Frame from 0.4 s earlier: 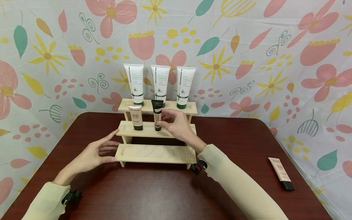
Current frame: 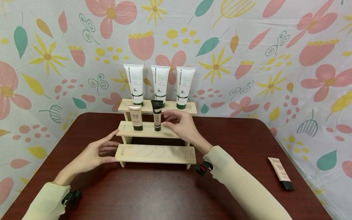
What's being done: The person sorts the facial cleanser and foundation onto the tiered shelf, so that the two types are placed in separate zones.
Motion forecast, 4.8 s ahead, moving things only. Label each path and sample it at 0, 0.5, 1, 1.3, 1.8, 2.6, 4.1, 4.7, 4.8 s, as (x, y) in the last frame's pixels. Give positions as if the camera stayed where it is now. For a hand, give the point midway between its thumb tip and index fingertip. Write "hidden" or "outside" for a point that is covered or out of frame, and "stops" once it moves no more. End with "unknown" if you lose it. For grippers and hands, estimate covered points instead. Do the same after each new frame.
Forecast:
beige BB cream tube with black cap: (281, 173) (281, 173) (281, 173) (281, 173) (281, 173) (281, 173) (264, 169) stops
right hand: (168, 119) (184, 124) (204, 131) (222, 136) (250, 146) (283, 166) (271, 164) stops

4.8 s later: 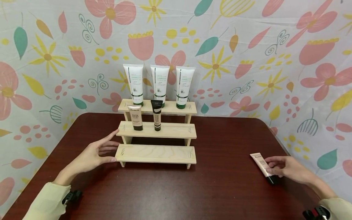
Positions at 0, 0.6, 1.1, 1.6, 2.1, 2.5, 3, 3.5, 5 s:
beige BB cream tube with black cap: (264, 168) (263, 169) (260, 171) (256, 170) (249, 166) (238, 161) (229, 155) (222, 146) (184, 119)
right hand: (272, 166) (270, 166) (268, 169) (262, 168) (256, 165) (246, 160) (236, 155) (229, 146) (192, 118)

